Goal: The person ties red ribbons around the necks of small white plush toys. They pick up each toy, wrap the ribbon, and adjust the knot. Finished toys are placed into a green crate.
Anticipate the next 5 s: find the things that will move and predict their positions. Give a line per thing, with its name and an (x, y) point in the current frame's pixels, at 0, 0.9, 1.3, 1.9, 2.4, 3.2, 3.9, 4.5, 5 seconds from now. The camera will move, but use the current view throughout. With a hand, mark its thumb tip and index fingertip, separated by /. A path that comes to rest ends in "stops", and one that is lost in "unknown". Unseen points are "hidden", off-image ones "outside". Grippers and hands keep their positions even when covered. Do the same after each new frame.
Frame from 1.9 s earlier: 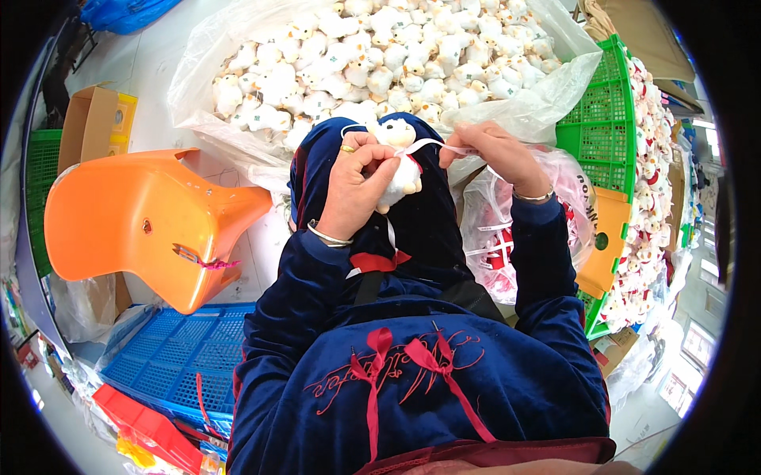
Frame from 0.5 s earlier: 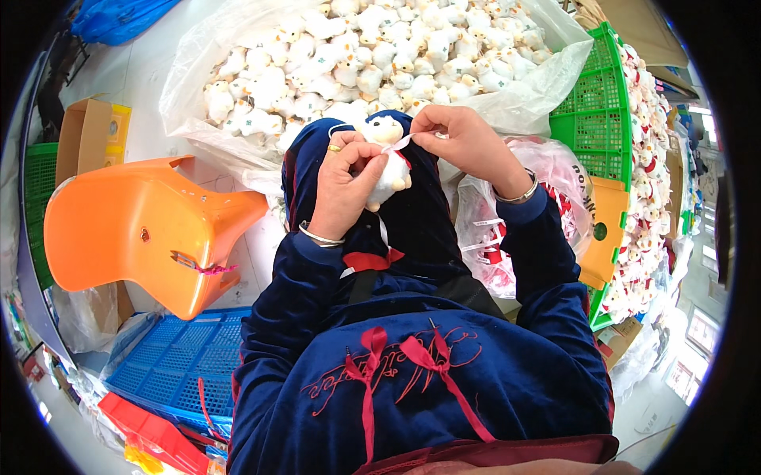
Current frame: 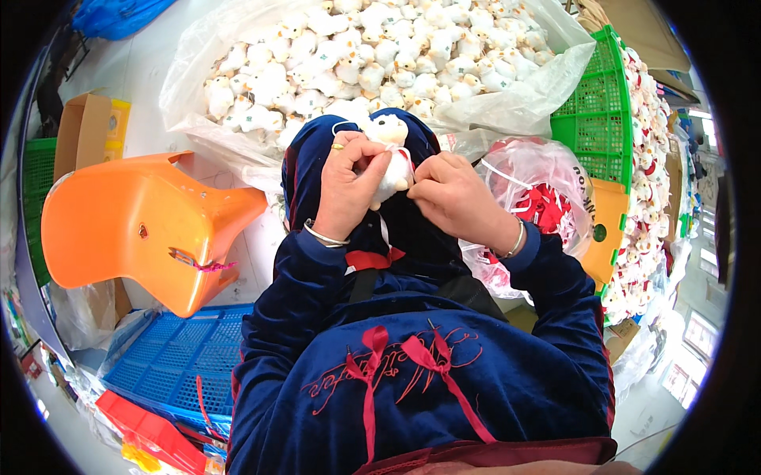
right hand: (421, 197)/(421, 194) (400, 157)/(397, 165) (398, 159)/(396, 161) (400, 156)/(398, 147) (413, 171)/(411, 171) (406, 145)/(404, 139) (402, 150)/(401, 148) (399, 150)/(399, 145) (400, 150)/(406, 145)

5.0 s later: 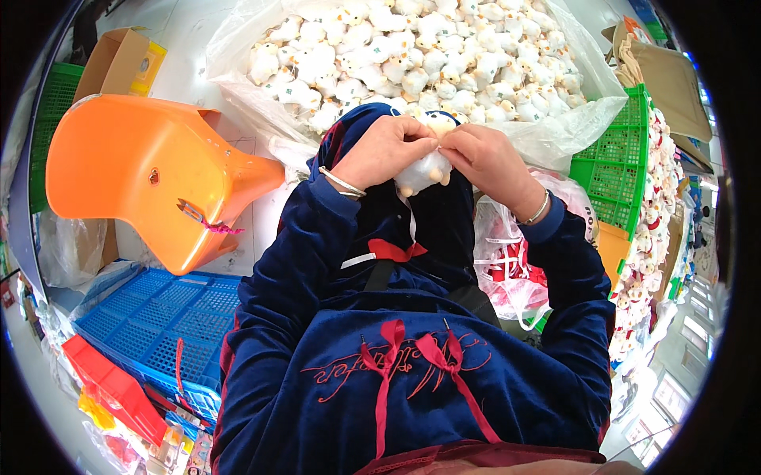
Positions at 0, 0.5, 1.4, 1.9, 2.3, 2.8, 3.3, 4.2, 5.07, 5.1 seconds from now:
red ribbon with white ties: (436, 146) (437, 148) (437, 153) (439, 152) (440, 152) (439, 148) (431, 155) (424, 173) stops
left hand: (435, 145)/(431, 146) (432, 146)/(429, 152) (434, 151)/(430, 153) (435, 150)/(429, 149) (435, 150)/(428, 150) (429, 149)/(422, 148) (425, 136)/(417, 151) (408, 177)/(399, 167) (416, 169)/(407, 172) (417, 168)/(409, 172)
right hand: (445, 151)/(451, 148) (443, 150)/(449, 147) (445, 159)/(452, 153) (444, 160)/(451, 152) (443, 159)/(449, 151) (449, 158)/(449, 144) (483, 145)/(465, 140) (431, 183)/(433, 173) (435, 170)/(432, 171) (435, 169)/(432, 172)

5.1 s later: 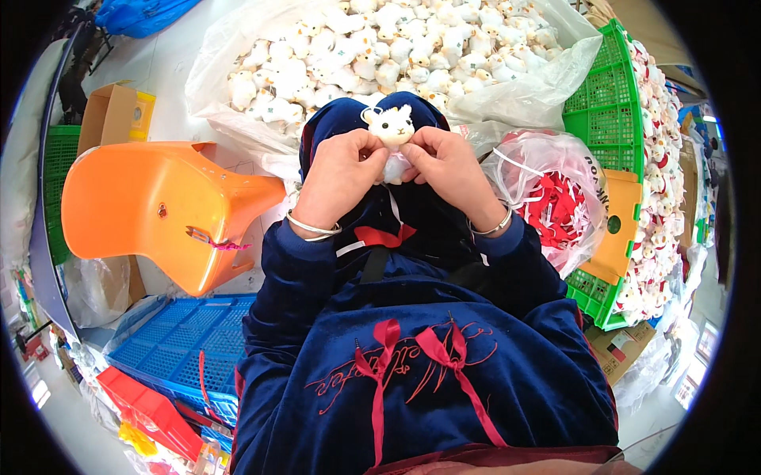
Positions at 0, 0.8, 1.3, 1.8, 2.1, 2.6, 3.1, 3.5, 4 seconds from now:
red ribbon with white ties: (394, 153) (396, 148) (392, 144) (385, 142) (383, 143) (395, 140) (391, 137) (390, 140) (383, 152)
left hand: (383, 150)/(379, 156) (383, 139)/(384, 151) (370, 129)/(376, 146) (392, 136)/(370, 138) (388, 137)/(371, 140) (373, 138)/(370, 138) (381, 135)/(373, 143) (388, 138)/(371, 144) (386, 162)/(373, 138)
right hand: (403, 147)/(402, 151) (407, 138)/(409, 149) (424, 119)/(402, 141) (403, 132)/(401, 142) (403, 128)/(399, 138) (421, 131)/(411, 144) (403, 129)/(404, 138) (404, 131)/(402, 142) (390, 151)/(404, 134)

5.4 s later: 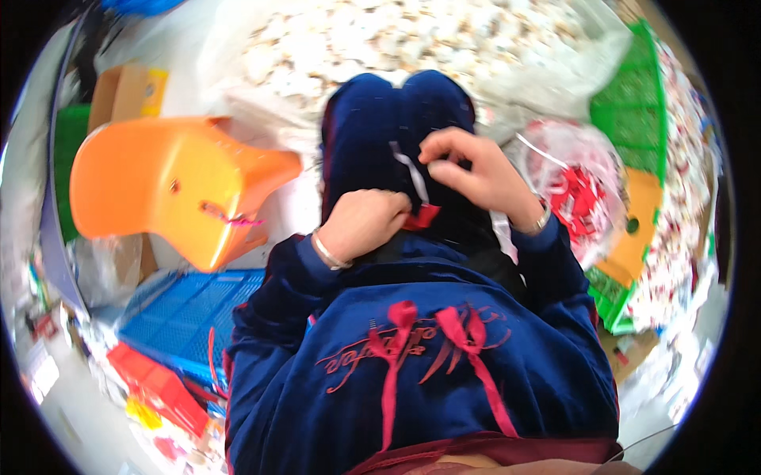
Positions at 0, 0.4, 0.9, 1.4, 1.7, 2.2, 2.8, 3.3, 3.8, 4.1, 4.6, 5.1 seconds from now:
white plush toy: hidden hidden hidden hidden (379, 52) (408, 188) (408, 188) (409, 156) (420, 156) (402, 148) (393, 137) (398, 142)
red ribbon with white ties: (420, 217) (381, 173) (415, 121) (421, 99) (477, 63) (448, 81) (384, 63) (314, 31) (435, 119) (428, 108) (427, 127) (406, 130)
left hand: (405, 215)/(399, 214) (364, 171)/(368, 164) (333, 80)/(330, 80) (387, 38)/(370, 27) (377, 56)/(386, 41) (415, 113)/(421, 100) (353, 87)/(367, 80) (291, 60)/(293, 47) (403, 167)/(412, 137) (403, 169)/(403, 137) (393, 137)/(388, 134) (393, 142)/(387, 147)
right hand: (434, 170)/(430, 152) (406, 171)/(410, 173) (441, 132)/(437, 145) (453, 105)/(438, 117) (487, 74)/(481, 71) (454, 89)/(451, 88) (454, 168)/(433, 152) (425, 198)/(409, 165) (422, 181)/(426, 152) (466, 112)/(450, 119) (422, 135)/(422, 134) (409, 143)/(414, 139)

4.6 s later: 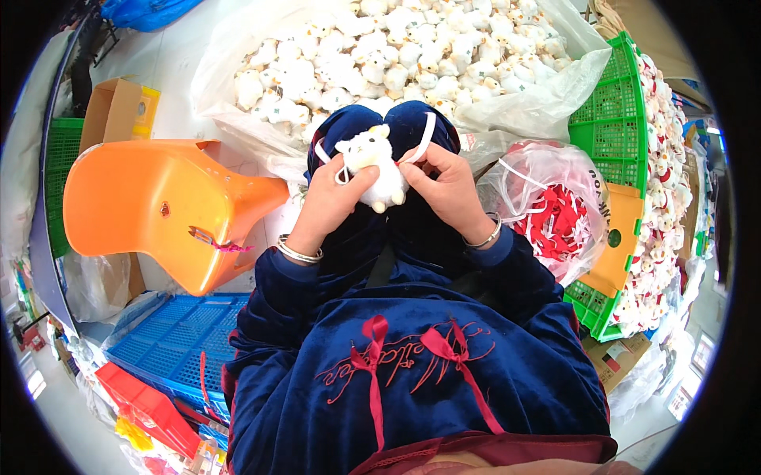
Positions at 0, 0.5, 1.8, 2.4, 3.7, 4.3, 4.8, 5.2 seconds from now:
white plush toy: (375, 170) (380, 174) (388, 176) stops
red ribbon with white ties: (407, 159) (387, 162) (375, 167) (389, 168) (389, 162) (397, 167) (400, 166) (388, 168)
left hand: (374, 169)/(371, 165) (376, 173)/(370, 178) (393, 173)/(395, 168) (395, 180)/(397, 170) (390, 164)/(390, 158) (388, 168)/(390, 161) (381, 176)/(372, 174) (366, 180)/(357, 181)
right hand: (402, 166)/(402, 165) (390, 174)/(395, 170) (395, 163)/(390, 159) (405, 147)/(400, 142) (396, 166)/(400, 161) (407, 167)/(409, 162) (423, 156)/(432, 158) (415, 140)/(418, 147)

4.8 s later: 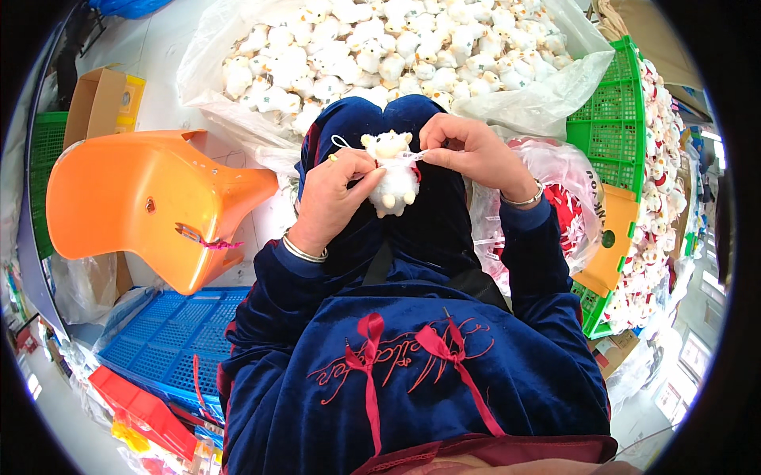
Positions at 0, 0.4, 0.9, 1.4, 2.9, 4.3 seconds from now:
left hand: (380, 173)/(371, 171) (363, 177)/(354, 178) (395, 189)/(392, 183) (410, 201)/(405, 199) (391, 176)/(395, 164) (390, 171)/(390, 170)
right hand: (426, 154)/(434, 156) (418, 137)/(421, 145) (393, 181)/(390, 166) (399, 175)/(399, 167) (400, 174)/(401, 174) (411, 182)/(406, 187)

